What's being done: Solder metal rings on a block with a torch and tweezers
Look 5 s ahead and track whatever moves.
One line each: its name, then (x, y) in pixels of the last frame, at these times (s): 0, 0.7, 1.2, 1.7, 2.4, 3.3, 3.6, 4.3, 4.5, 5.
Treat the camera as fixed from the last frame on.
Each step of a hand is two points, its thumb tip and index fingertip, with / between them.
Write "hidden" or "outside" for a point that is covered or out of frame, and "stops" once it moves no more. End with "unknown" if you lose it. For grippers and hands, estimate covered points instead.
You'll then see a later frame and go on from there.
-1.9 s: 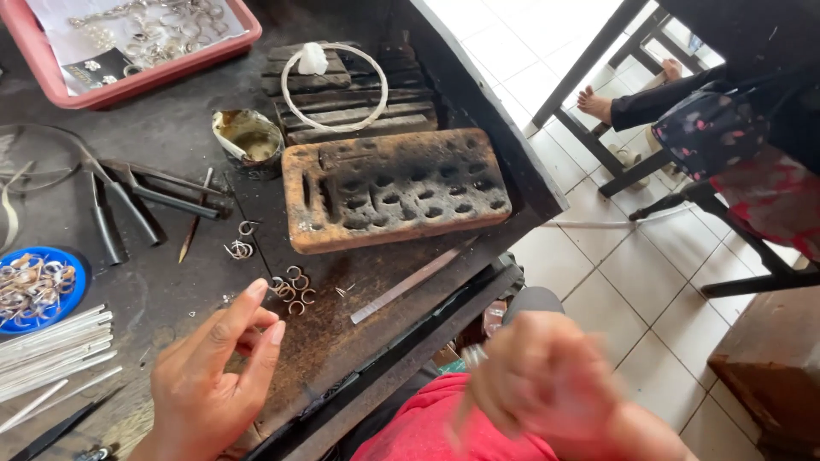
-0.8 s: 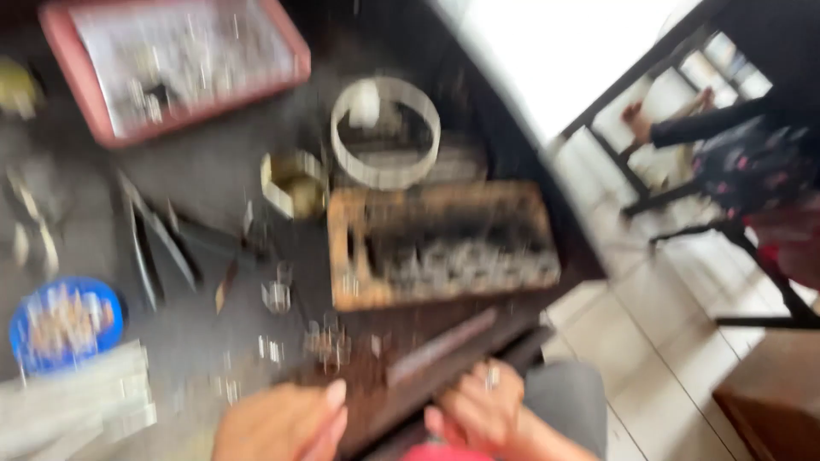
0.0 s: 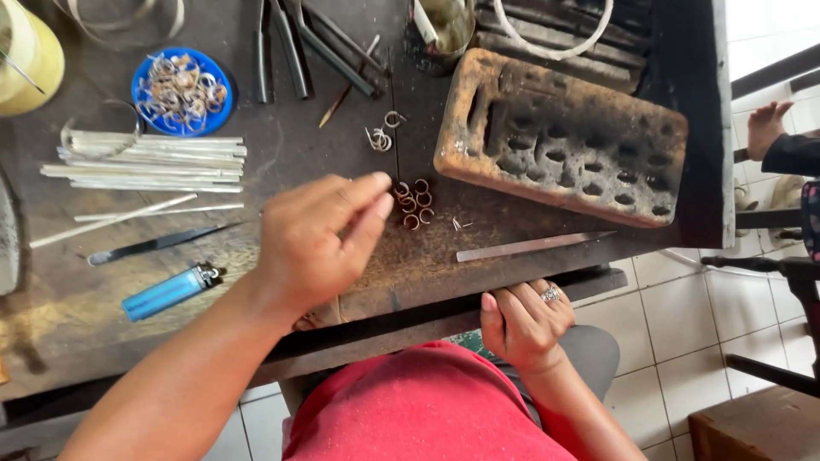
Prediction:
small silver open ring: hidden hidden hidden (415, 251) (417, 278) (434, 273) (433, 272) (430, 273) (430, 275) (505, 205)
left hand: (385, 199)/(388, 186) (395, 218)/(404, 213) (401, 216)/(397, 219) (415, 256)/(412, 246) (421, 273)/(425, 272) (426, 283)/(430, 262) (427, 282)/(431, 270) (428, 278)/(433, 271) (431, 279)/(435, 274) (423, 276)/(427, 256)
right hand: (486, 304)/(487, 302) (443, 340)/(447, 319) (444, 336)/(443, 319) (436, 327)/(437, 309) (433, 287)/(426, 276) (442, 272)/(444, 267) (439, 271)/(438, 267) (442, 277)/(438, 267) (442, 276)/(432, 271) (517, 209)/(511, 210)

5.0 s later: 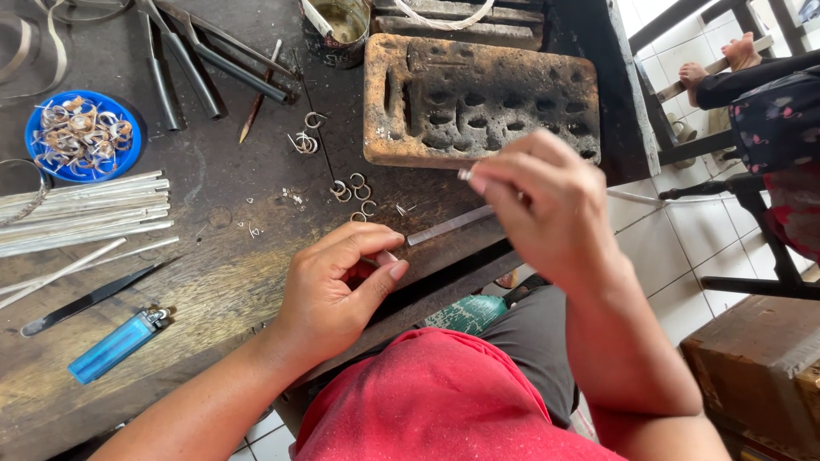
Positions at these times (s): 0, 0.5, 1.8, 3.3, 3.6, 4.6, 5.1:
small silver open ring: (465, 174) (462, 152) (466, 137) stops
small silver open ring: (338, 188) (338, 188) (338, 188) hidden (340, 175) (386, 233) (390, 251)
left hand: (402, 262)/(401, 242) (401, 263)/(403, 247) (397, 267)/(402, 254) (333, 192)/(345, 180) (336, 182)/(340, 179) (381, 236)/(387, 235) (386, 248)/(392, 229)
right hand: (477, 175)/(471, 177) (479, 142)/(466, 146) (502, 139)/(492, 131) (428, 277)/(428, 277) (428, 276)/(429, 277) (394, 229)/(383, 220) (401, 250)/(396, 251)

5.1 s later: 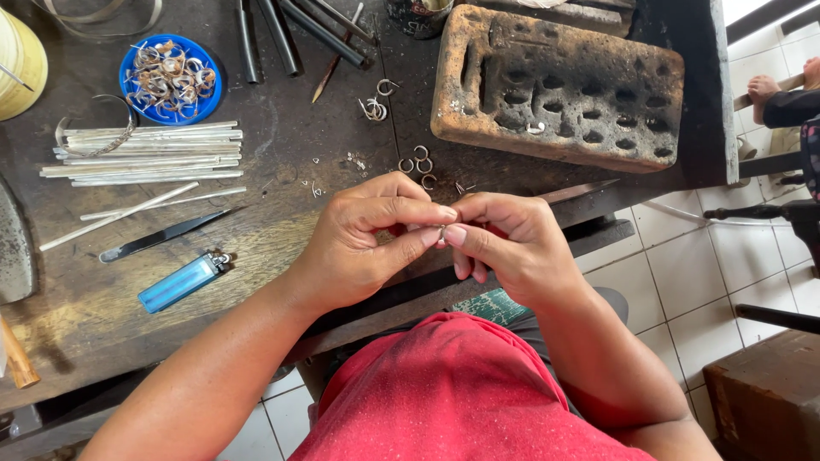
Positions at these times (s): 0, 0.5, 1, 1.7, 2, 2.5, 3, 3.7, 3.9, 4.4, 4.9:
small silver open ring: (442, 233) (442, 228) (452, 219) (559, 130) stops
left hand: (441, 229)/(451, 211) (440, 228)/(443, 221) (443, 230)/(446, 214) (446, 238)/(443, 231) (447, 239)/(443, 232) (448, 239)/(445, 232) (448, 240)/(445, 233) (447, 239)/(444, 231) (447, 238)/(444, 231) (449, 236)/(445, 233) (368, 163)/(365, 142)
right hand: (452, 234)/(446, 235) (450, 228)/(447, 214) (468, 215)/(460, 214) (582, 124)/(567, 127) (582, 125)/(569, 130) (580, 121)/(569, 129) (576, 125)/(566, 127) (584, 125)/(569, 129) (585, 125)/(567, 129) (594, 127)/(584, 127) (436, 208)/(427, 202)

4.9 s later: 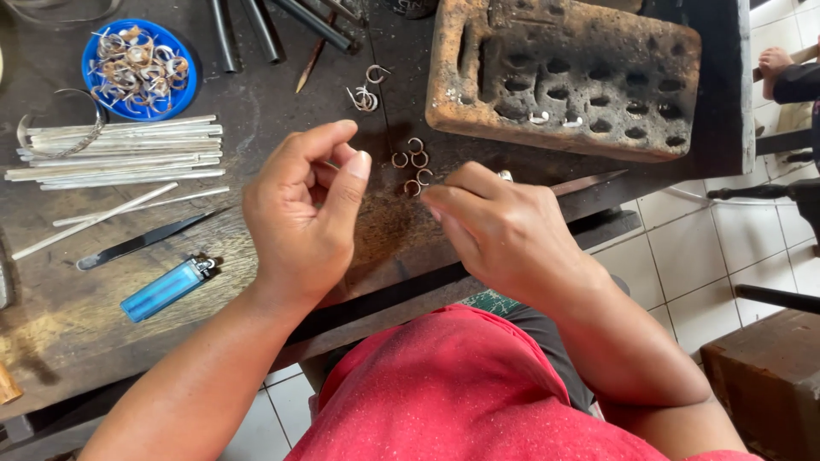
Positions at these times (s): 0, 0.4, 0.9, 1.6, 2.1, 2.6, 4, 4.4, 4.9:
small silver open ring: (400, 159) (411, 173) (426, 192) (432, 192) (425, 196) (438, 192) (600, 125) stops
left hand: (361, 156)/(358, 133) (369, 164)/(371, 144) (417, 191)/(425, 193) (421, 196)/(434, 186) (418, 197)/(428, 185) (404, 193)/(424, 178) (420, 216)/(432, 207) (422, 218)/(433, 208) (427, 215)/(435, 208)
right hand: (436, 202)/(426, 196) (400, 170)/(414, 174) (432, 205)/(418, 192) (442, 188)/(436, 185) (432, 202)/(426, 198) (457, 196)/(449, 194) (623, 119)/(607, 121) (628, 123)/(606, 126) (618, 123)/(611, 113)

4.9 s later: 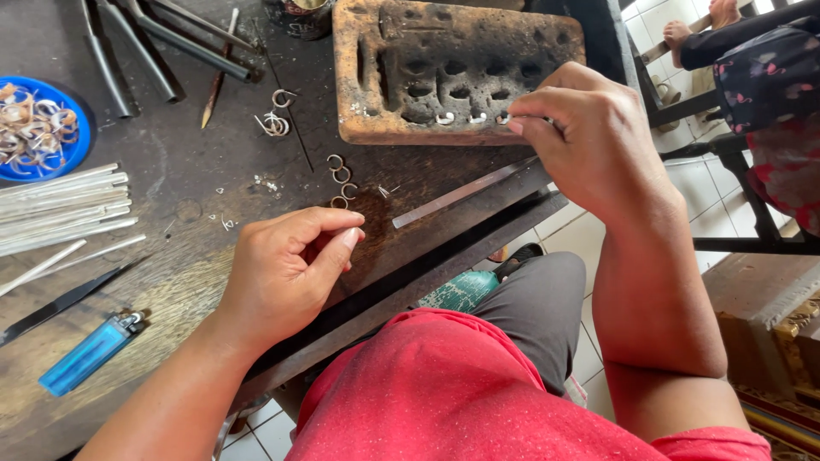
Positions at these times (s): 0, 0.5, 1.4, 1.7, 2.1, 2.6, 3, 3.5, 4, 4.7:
small silver open ring: (338, 202) (338, 202) (340, 191) (347, 201) (350, 208) (373, 234) (372, 235) (371, 229) (370, 222) (531, 111)
left hand: (353, 234)/(360, 225) (359, 235)/(366, 227) (345, 205)/(342, 182) (348, 208)/(344, 204) (351, 210)/(343, 218) (364, 230)/(359, 241) (373, 249)/(368, 233) (364, 233)/(367, 226) stops
right hand: (519, 117)/(510, 108) (441, 223)/(448, 225) (379, 244)/(381, 240) (381, 245)/(382, 243) (385, 229)/(384, 228) (385, 235)/(385, 225) (385, 226)/(385, 227) (383, 229)/(384, 225) (382, 222)/(376, 218) (552, 107)/(541, 107)

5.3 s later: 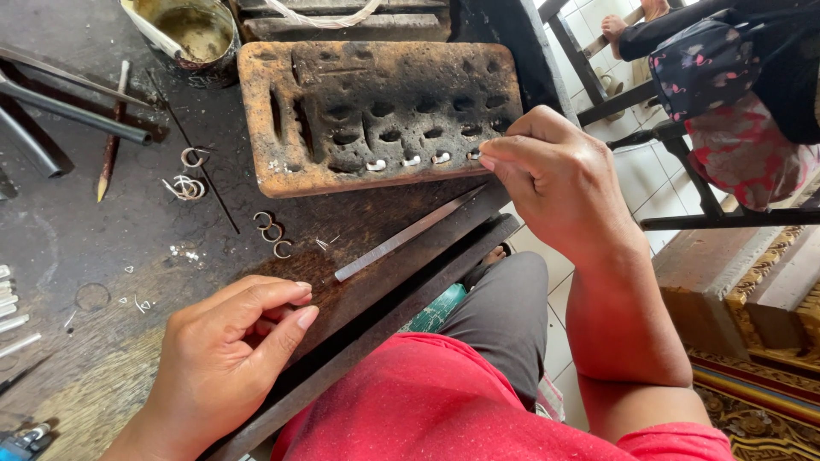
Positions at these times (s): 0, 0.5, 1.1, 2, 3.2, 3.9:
left hand: (310, 314)/(309, 299) (320, 306)/(318, 294) (320, 310)/(274, 353) (313, 300)/(272, 342) (311, 297)/(291, 342) (306, 302)/(316, 283)
right hand: (488, 154)/(484, 154) (501, 157)/(504, 162) (318, 340)/(347, 333) (314, 330)/(345, 324) (316, 339)/(350, 332) (328, 317)/(365, 326)

